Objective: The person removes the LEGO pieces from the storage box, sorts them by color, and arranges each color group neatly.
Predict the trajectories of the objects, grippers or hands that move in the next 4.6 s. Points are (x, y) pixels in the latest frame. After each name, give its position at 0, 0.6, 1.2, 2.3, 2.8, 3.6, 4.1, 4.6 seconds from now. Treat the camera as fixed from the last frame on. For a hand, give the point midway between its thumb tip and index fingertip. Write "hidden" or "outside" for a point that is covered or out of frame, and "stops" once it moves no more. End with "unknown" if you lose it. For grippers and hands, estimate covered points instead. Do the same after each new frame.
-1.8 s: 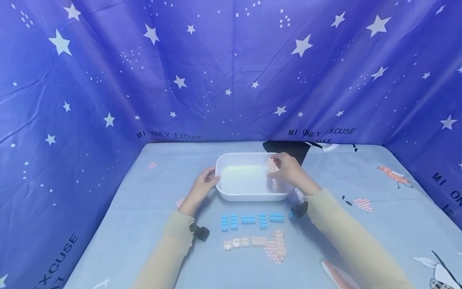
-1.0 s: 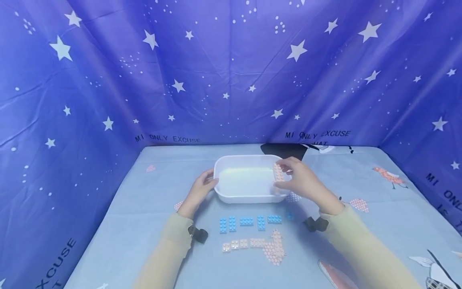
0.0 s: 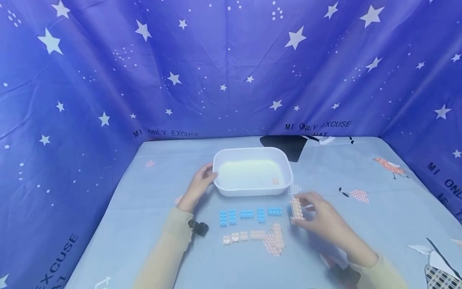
long pink LEGO piece: (297, 208) (298, 224) (295, 232) (295, 233) (294, 231) (295, 235) stops
right hand: (297, 209) (298, 226) (296, 232) (293, 235) (293, 229) (288, 190) (278, 179) (271, 172)

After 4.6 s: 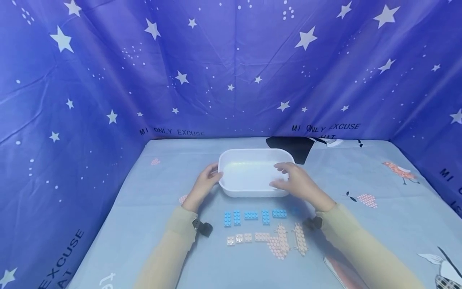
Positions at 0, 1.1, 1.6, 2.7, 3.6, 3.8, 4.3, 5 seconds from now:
small square pink LEGO brick: hidden hidden (271, 178) (271, 178) (287, 176) (297, 185) (311, 207) (317, 229)
right hand: (277, 174) (272, 179) (274, 180) (274, 181) (289, 177) (298, 186) (312, 209) (317, 231)

